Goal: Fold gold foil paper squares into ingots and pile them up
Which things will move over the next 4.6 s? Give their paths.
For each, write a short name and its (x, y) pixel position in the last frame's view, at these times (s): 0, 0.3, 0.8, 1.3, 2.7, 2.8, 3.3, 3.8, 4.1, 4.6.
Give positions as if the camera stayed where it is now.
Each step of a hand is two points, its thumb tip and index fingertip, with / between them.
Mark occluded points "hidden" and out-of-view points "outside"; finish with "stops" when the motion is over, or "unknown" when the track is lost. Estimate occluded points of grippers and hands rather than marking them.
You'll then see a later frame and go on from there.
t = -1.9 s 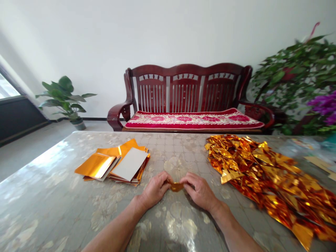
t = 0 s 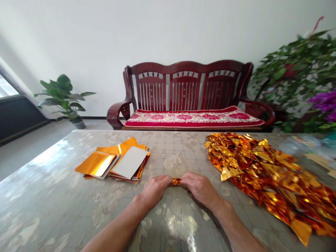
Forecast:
left hand: (170, 182)/(174, 186) (171, 182)/(174, 186) (172, 183)/(173, 187) (170, 181)/(173, 177) (172, 183)/(171, 188) (172, 183)/(172, 188) (172, 188)/(175, 190) (172, 187)/(173, 192) (171, 179)/(173, 182) (171, 177)/(176, 175)
right hand: (185, 182)/(179, 185) (183, 183)/(177, 185) (181, 184)/(175, 187) (182, 180)/(177, 174) (180, 182)/(177, 186) (181, 182)/(178, 186) (182, 183)/(181, 191) (181, 183)/(177, 190) (181, 179)/(176, 176) (183, 176)/(178, 175)

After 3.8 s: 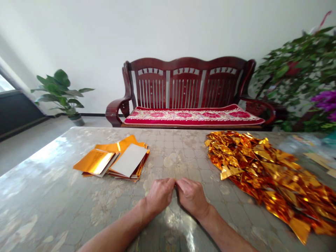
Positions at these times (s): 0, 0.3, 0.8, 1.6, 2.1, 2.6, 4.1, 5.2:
left hand: (171, 186)/(172, 190) (171, 178)/(173, 180) (171, 175)/(176, 173) (172, 177)/(177, 175) (171, 176)/(176, 175) (171, 173)/(173, 179) (172, 174)/(173, 179) (171, 174)/(174, 176)
right hand: (180, 182)/(177, 188) (181, 177)/(176, 175) (183, 175)/(178, 173) (179, 177)/(176, 175) (183, 173)/(179, 171) (183, 177)/(179, 177) (182, 180)/(178, 171) (183, 180)/(177, 177)

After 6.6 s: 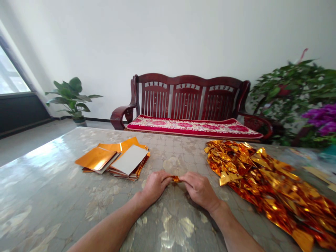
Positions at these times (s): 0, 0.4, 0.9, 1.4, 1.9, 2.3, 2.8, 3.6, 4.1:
folded gold foil paper ingot: (175, 179) (175, 179) (177, 179) (177, 180) (176, 182) (175, 182) (176, 179) (176, 174) (180, 174)
left hand: (171, 178)/(174, 182) (172, 178)/(173, 183) (173, 180)/(174, 184) (173, 180)/(174, 184) (173, 181)/(172, 185) (172, 182)/(172, 187) (170, 186)/(172, 188) (169, 176)/(170, 180) (177, 179)/(179, 178)
right hand: (185, 180)/(179, 180) (184, 181)/(178, 182) (182, 180)/(177, 176) (182, 180)/(176, 180) (180, 181)/(174, 180) (179, 182)/(174, 185) (179, 182)/(175, 189) (181, 178)/(176, 169) (179, 175)/(180, 164)

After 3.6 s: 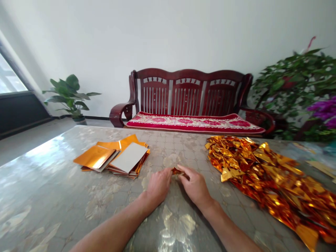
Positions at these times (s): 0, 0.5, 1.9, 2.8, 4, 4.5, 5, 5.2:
left hand: (170, 173)/(171, 177) (177, 176)/(180, 175) (173, 178)/(178, 171) (167, 170)/(168, 171) (170, 177)/(175, 178) (172, 172)/(173, 177) (170, 175)/(175, 176) (171, 174)/(175, 177)
right hand: (181, 175)/(176, 166) (180, 172)/(180, 161) (184, 170)/(185, 159) (192, 177)/(182, 173) (185, 178)/(179, 180) stops

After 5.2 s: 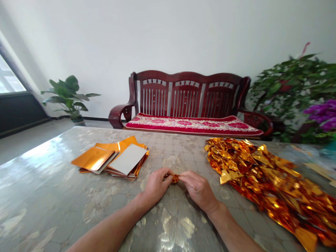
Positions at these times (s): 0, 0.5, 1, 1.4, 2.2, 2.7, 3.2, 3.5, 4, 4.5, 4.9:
right hand: (185, 179)/(177, 180) (183, 181)/(173, 179) (183, 180)/(174, 178) (183, 179)/(173, 179) (184, 176)/(176, 174) (185, 178)/(177, 176) (183, 178)/(176, 178) (183, 178)/(177, 171) (182, 178)/(179, 179) (180, 178)/(177, 181) (179, 179)/(177, 185)

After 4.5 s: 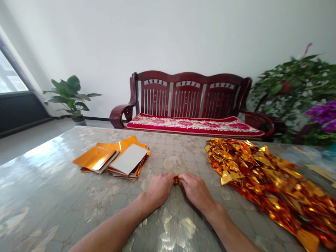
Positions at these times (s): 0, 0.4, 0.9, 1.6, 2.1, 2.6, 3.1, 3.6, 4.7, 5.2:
left hand: (172, 179)/(172, 183) (171, 182)/(172, 185) (172, 187)/(173, 189) (170, 176)/(169, 180) (169, 179)/(176, 176) (168, 174)/(171, 177) (166, 175)/(170, 177) (169, 175)/(171, 176) (161, 168)/(168, 162) (139, 160)/(135, 155)
right hand: (181, 178)/(178, 181) (180, 180)/(177, 185) (180, 182)/(178, 189) (182, 179)/(179, 174) (185, 177)/(181, 179) (185, 179)/(178, 177) (185, 177)/(180, 179) (185, 177)/(181, 180) (256, 162)/(250, 154) (203, 171)/(195, 170)

